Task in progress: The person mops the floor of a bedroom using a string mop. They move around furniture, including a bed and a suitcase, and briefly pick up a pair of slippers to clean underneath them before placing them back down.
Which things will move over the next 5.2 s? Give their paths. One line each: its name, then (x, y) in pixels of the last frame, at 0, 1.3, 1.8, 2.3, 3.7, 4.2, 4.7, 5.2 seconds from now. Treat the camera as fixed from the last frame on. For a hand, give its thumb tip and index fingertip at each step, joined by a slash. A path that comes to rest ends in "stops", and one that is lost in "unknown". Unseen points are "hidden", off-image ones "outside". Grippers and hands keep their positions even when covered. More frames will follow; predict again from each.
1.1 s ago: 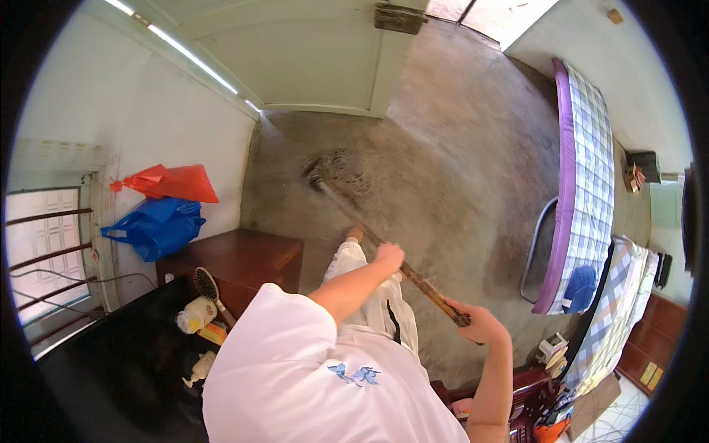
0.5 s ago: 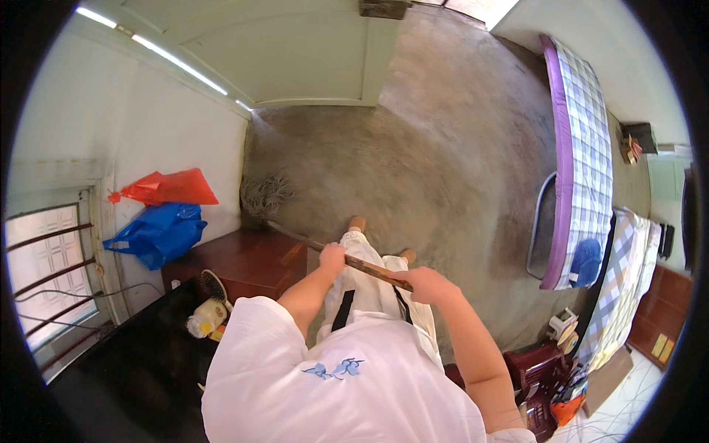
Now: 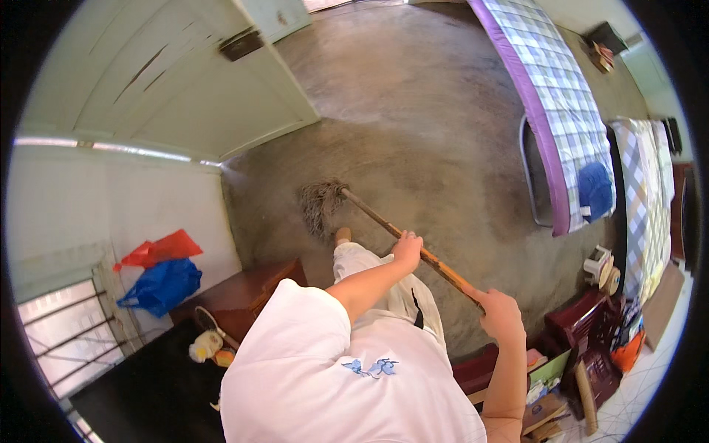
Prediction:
string mop with wooden handle: (382, 223) (293, 1) (280, 4) (291, 43) (235, 191) (238, 135) (371, 109) (347, 122)
door with pale green and dark green sides: (172, 80) (172, 80) (164, 64) (146, 182) (134, 274) (138, 243) stops
left hand: (415, 247)/(417, 246) (297, 33)/(298, 27) (257, 22)/(253, 11) (246, 106)/(235, 105) (180, 304)/(170, 289) (310, 155)/(292, 132) (430, 136)/(426, 129) (406, 161)/(409, 157)
right hand: (487, 313)/(467, 288) (301, 9)/(302, 6) (272, 18)/(259, 11) (273, 98)/(248, 93) (208, 275)/(187, 281) (254, 159)/(247, 147) (493, 125)/(477, 108) (461, 165)/(444, 145)

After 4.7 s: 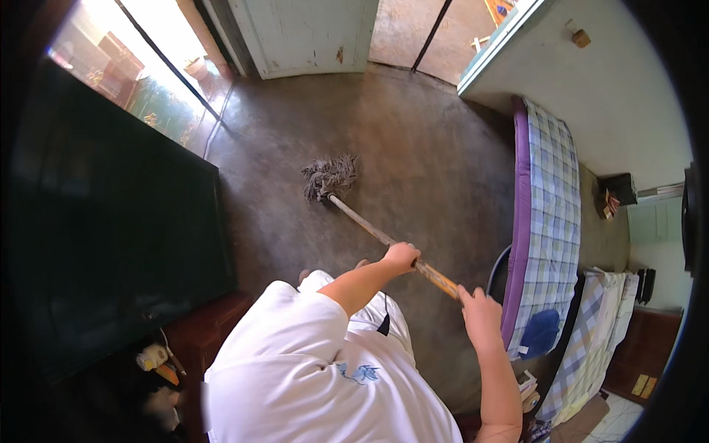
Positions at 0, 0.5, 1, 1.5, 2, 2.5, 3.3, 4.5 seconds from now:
string mop with wooden handle: (374, 231) (347, 218) (267, 138) (274, 128) (408, 117) (451, 101) (461, 57) (446, 20)
pink mesh door curtain with black center strip: (434, 33) (434, 33) (434, 33) (434, 33) (434, 33) (434, 33) (434, 33) outside
left hand: (413, 268)/(413, 261) (383, 275)/(387, 271) (287, 165)/(287, 165) (296, 155)/(297, 155) (429, 154)/(430, 154) (457, 147)/(457, 145) (458, 83)/(461, 83) (459, 9)/outside
right hand: (468, 307)/(463, 289) (427, 314)/(421, 291) (313, 183)/(302, 164) (331, 163)/(320, 147) (482, 167)/(470, 151) (480, 153)/(483, 143) (475, 75)/(478, 81) (447, 25)/(446, 27)

